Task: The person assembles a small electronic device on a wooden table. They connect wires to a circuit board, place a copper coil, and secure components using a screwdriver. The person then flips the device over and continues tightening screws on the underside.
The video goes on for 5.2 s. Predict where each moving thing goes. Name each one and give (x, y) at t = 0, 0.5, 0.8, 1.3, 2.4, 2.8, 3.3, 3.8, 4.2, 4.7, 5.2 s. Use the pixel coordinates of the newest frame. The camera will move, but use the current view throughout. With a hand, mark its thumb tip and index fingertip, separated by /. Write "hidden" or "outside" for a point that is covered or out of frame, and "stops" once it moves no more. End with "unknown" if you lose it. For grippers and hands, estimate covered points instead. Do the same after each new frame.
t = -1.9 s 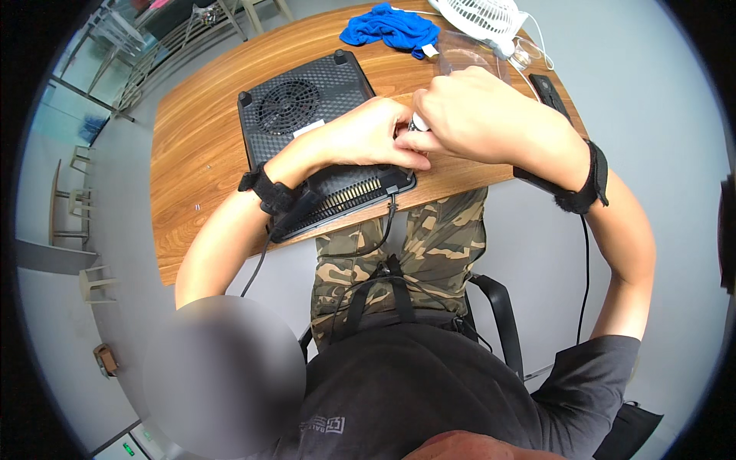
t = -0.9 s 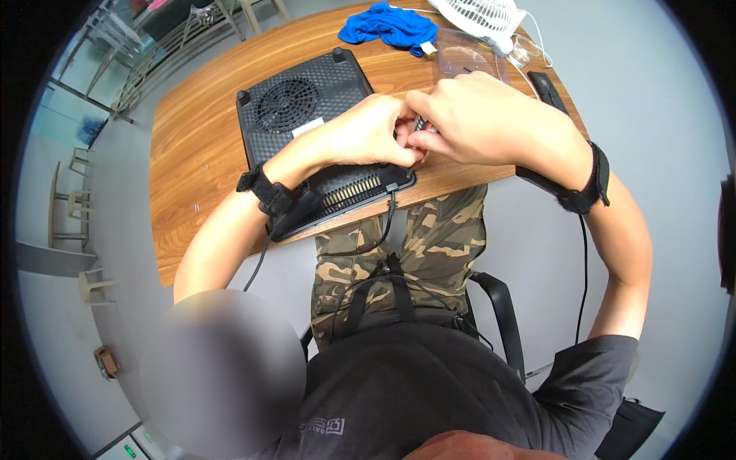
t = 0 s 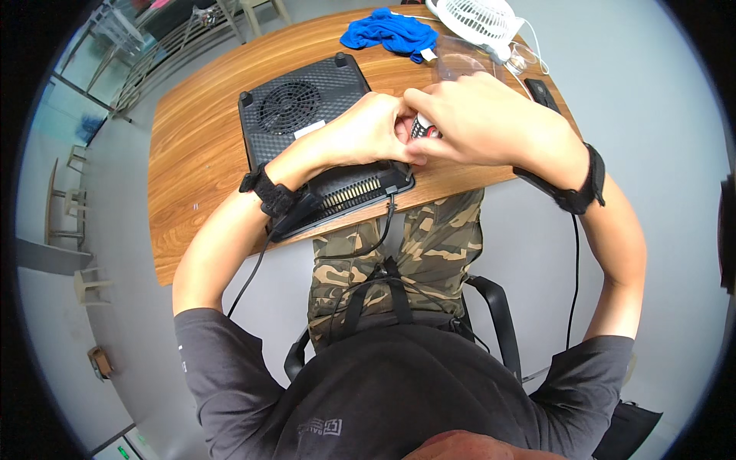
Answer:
red and white screwdriver: (423, 129) (417, 134) (425, 137) (381, 98) outside outside outside (362, 1) (364, 4) (369, 0) outside
small silver screw: hidden hidden hidden (205, 163) (329, 37) (338, 37) (344, 36) (345, 38) hidden hidden hidden
left hand: (419, 164)/(411, 141) (413, 162)/(409, 140) (285, 113)/(290, 103) (207, 166)/(209, 158) (327, 56)/(322, 53) (338, 59)/(332, 57) (343, 59)/(336, 57) (340, 60)/(335, 58) (344, 62)/(335, 59) (351, 57)/(338, 56) (349, 51)/(337, 50)
right hand: (417, 136)/(429, 124) (415, 142)/(421, 123) (424, 135)/(445, 109) (384, 86)/(408, 66) outside outside outside outside outside outside outside

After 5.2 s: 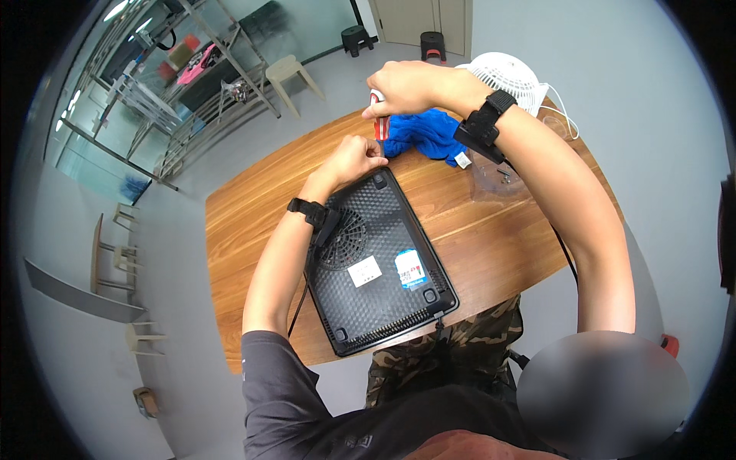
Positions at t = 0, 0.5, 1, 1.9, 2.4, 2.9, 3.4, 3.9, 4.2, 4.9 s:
red and white screwdriver: (381, 120) (376, 130) (372, 133) (371, 138) (376, 138) (369, 135) stops
left hand: (385, 163)/(374, 162) (386, 165)/(377, 165) (386, 165)/(379, 167) (383, 161)/(377, 158) (376, 140)/(372, 136) (378, 141)/(373, 132) (380, 143)/(365, 126) (386, 142)/(367, 114) (388, 139)/(365, 110) (379, 143)/(371, 135)
right hand: (366, 117)/(387, 98) (363, 129)/(380, 110) (358, 134)/(374, 116) (365, 132)/(370, 120) (354, 130)/(369, 114) (357, 129)/(372, 119) (355, 129)/(368, 123) (368, 131)/(371, 125) (373, 131)/(363, 112) (363, 134)/(366, 116)

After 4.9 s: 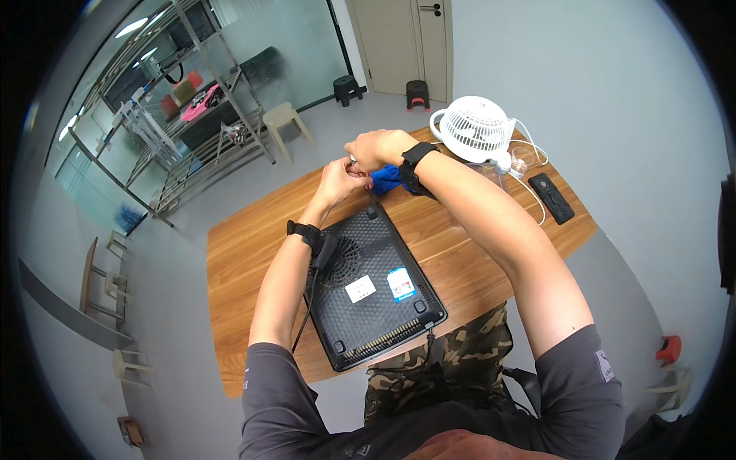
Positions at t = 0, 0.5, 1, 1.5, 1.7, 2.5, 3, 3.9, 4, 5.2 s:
red and white screwdriver: (361, 174) (363, 172) (366, 172) (368, 173) (361, 172) (366, 173) (369, 175) (362, 166) (361, 166) (269, 261)
left hand: (370, 180)/(362, 174) (371, 175)/(361, 168) (372, 180)/(369, 173) (373, 180)/(371, 175) (366, 181)/(364, 177) (374, 181)/(370, 171) (375, 184)/(370, 177) (371, 171)/(366, 160) (370, 170)/(366, 160) (267, 330)/(264, 329)
right hand: (356, 172)/(358, 157) (358, 168)/(361, 157) (359, 169)/(363, 153) (362, 165)/(368, 161) (352, 168)/(359, 159) (360, 164)/(366, 158) (356, 170)/(366, 166) (353, 162)/(364, 156) (352, 160)/(364, 154) (251, 260)/(270, 235)

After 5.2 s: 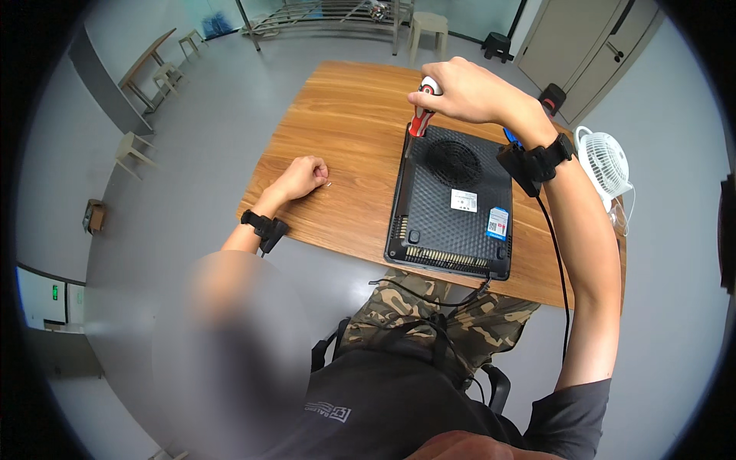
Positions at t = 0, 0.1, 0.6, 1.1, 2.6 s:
red and white screwdriver: (422, 112) (425, 114) (400, 151) (397, 181) (407, 221)
small silver screw: (328, 183) (325, 179) (374, 198) (386, 213) (392, 243)
left hand: (324, 179)/(322, 176) (322, 175)/(320, 174) (371, 196)/(372, 195) (382, 215)/(383, 211) (391, 245)/(390, 237)
right hand: (411, 96)/(439, 92) (413, 98)/(440, 95) (390, 135)/(414, 125) (387, 171)/(409, 152) (398, 210)/(422, 187)

